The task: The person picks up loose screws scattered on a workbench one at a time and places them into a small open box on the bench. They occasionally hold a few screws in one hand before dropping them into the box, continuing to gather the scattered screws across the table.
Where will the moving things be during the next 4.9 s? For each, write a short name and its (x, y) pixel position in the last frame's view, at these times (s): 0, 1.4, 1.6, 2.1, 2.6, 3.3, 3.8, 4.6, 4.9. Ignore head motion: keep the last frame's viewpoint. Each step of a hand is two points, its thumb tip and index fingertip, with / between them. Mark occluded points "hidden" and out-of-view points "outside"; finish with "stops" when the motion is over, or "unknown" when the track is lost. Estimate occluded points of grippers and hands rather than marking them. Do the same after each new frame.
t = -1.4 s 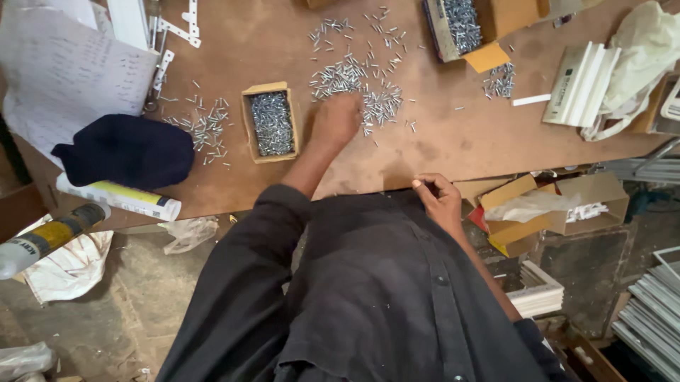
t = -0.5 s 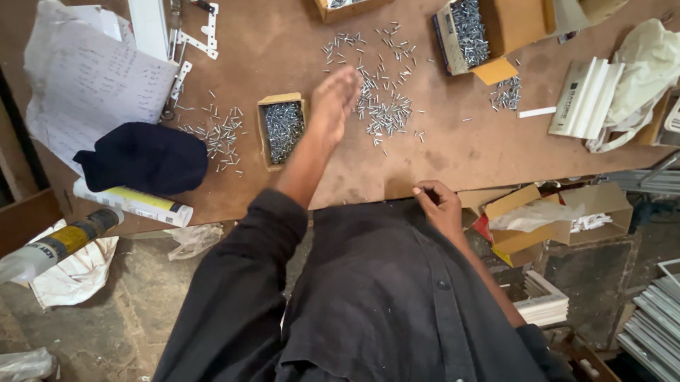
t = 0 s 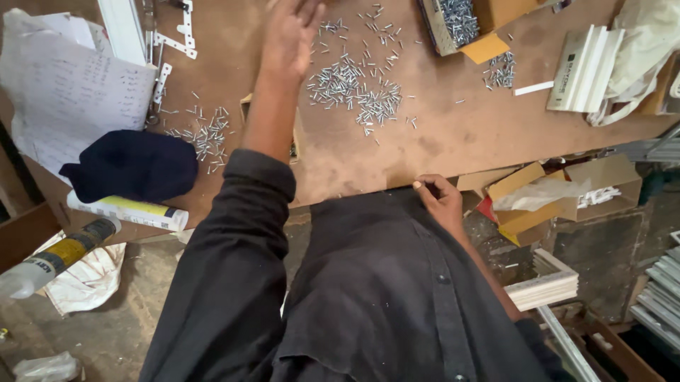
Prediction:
right hand: (417, 184)/(418, 181) (431, 195)/(431, 191) (430, 195)/(430, 191) (432, 195)/(434, 191) (430, 194)/(431, 190) (423, 169)/(424, 165) (370, 13)/(365, 6) (371, 14)/(371, 11) (366, 5)/outside

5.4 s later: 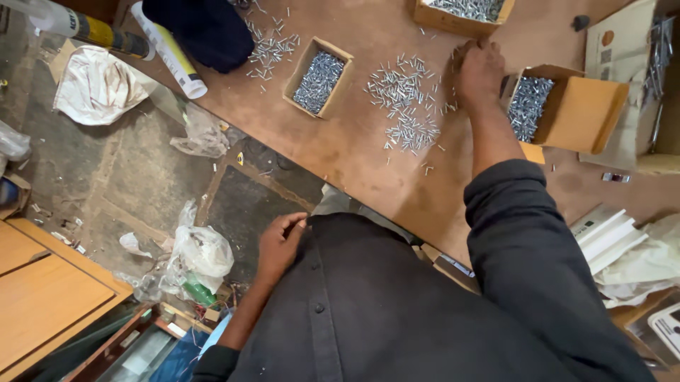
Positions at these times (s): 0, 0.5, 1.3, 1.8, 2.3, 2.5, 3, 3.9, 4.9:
small bunch of silver screws: (475, 70) (483, 70) (472, 73) (390, 140) (326, 170) (280, 120) hidden hidden hidden
left hand: (302, 222)/(302, 215) (309, 214)/(311, 207) (307, 214)/(310, 206) (316, 172)/(327, 176) (320, 146)/(324, 156) (277, 93)/(282, 99) outside/(291, 4) (257, 166)/(261, 162) (254, 209)/(256, 202)
right hand: (454, 48)/(462, 46) (494, 51)/(490, 50) (472, 56)/(470, 55) (406, 125)/(386, 131) (398, 177)/(388, 179) (431, 187)/(423, 187) (387, 207)/(384, 204) (430, 129)/(432, 130) (480, 55)/(474, 56)

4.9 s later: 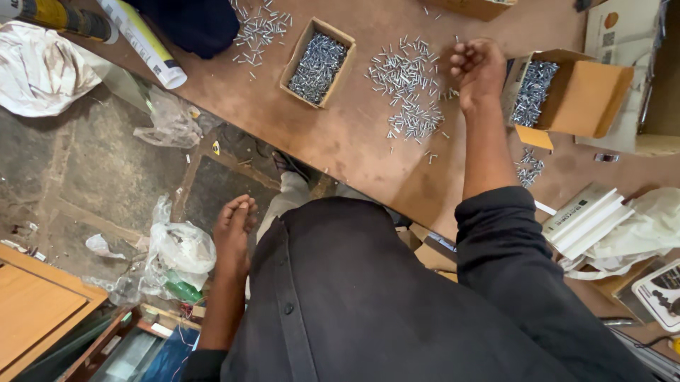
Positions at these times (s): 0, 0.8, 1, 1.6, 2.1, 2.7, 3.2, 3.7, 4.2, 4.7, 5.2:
small bunch of silver screws: (467, 60) (460, 66) (459, 67) hidden hidden hidden hidden hidden hidden hidden (387, 99)
left hand: (244, 206)/(245, 197) (244, 211)/(247, 202) (246, 208)/(249, 200) (255, 207)/(258, 199) (260, 206)/(262, 198) (259, 206)/(261, 198) (259, 206)/(261, 198) (261, 208)/(263, 200) (260, 206)/(263, 198) (261, 211)/(262, 202) (282, 178)/(292, 173)
right hand: (478, 35)/(471, 36) (451, 40)/(449, 39) (468, 43)/(459, 49) (426, 61)/(428, 52) (420, 60)/(421, 52) (433, 44)/(430, 43) (416, 49)/(418, 43) (417, 55)/(416, 50) (418, 41)/(424, 49) (416, 43)/(424, 49) (422, 72)/(386, 76)

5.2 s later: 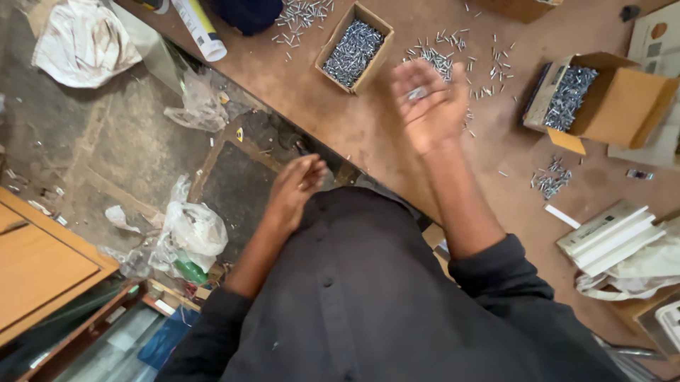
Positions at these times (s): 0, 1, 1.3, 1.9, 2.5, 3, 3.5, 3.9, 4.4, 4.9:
small bunch of silver screws: (416, 93) (322, 92) (310, 86) (309, 112) (313, 110) (295, 110) (312, 138) (341, 122) (346, 94) (343, 64)
single silver screw: hidden hidden hidden hidden (370, 119) (604, 139) hidden hidden hidden hidden
left hand: (303, 163)/(313, 159) (304, 63)/(347, 63) (299, 71)/(338, 64) (305, 70)/(347, 92) (311, 76)/(344, 96) (294, 85)/(315, 91) (304, 113)/(324, 115) (325, 95)/(355, 95) (339, 79)/(366, 66) (332, 51)/(362, 47)
right hand: (455, 69)/(418, 70) (426, 159)/(398, 156) (361, 157)/(364, 155) (313, 104)/(315, 91) (375, 124)/(378, 121) (621, 136)/(626, 145) (590, 166)/(579, 176) (433, 201)/(433, 202) (472, 201)/(470, 203) (422, 208)/(421, 211)

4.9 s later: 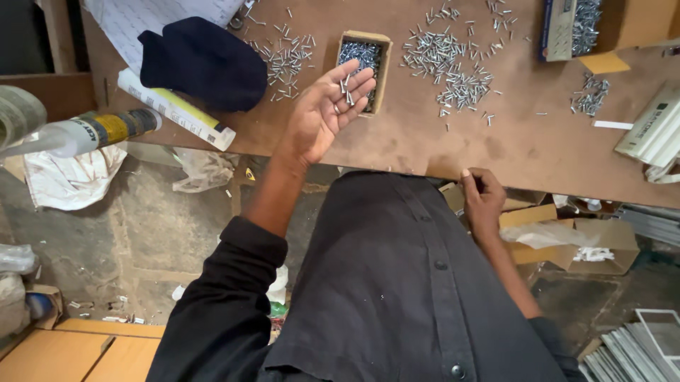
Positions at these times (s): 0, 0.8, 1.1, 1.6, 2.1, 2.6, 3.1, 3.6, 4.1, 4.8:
left hand: (334, 85)/(355, 63) (281, 48)/(283, 44) (268, 44)/(272, 39) (280, 92)/(265, 63) (353, 176)/(341, 157) (389, 202)/(382, 186) (341, 200)/(334, 192) (322, 212)/(315, 202) (334, 163)/(329, 154) (366, 146)/(363, 131)
right hand: (466, 172)/(465, 175) (458, 187)/(459, 189) (456, 193)/(455, 194) (475, 149)/(481, 143) (457, 121)/(468, 109) (497, 86)/(499, 85) (503, 68)/(514, 61) (454, 99)/(457, 98) (447, 111)/(446, 105) (380, 140)/(379, 135)

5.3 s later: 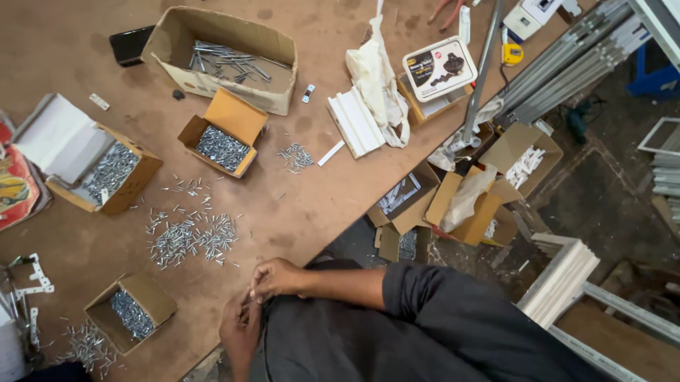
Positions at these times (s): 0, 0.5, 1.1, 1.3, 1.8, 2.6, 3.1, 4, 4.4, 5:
left hand: (257, 300)/(247, 289) (252, 315)/(261, 306) (276, 302)/(281, 296) (270, 343)/(263, 328) (272, 348)/(270, 334) (265, 335)/(265, 322) (263, 336)/(261, 324) (258, 315)/(252, 307) (274, 359)/(269, 352) (274, 339)/(268, 332)
right hand: (252, 292)/(253, 289) (258, 326)/(252, 311) (275, 281)/(273, 278) (275, 221)/(275, 217) (264, 199)/(261, 196) (264, 204)/(260, 199) (257, 210)/(253, 208) (269, 219)/(271, 215) (254, 217)/(250, 212) (263, 215)/(258, 213)

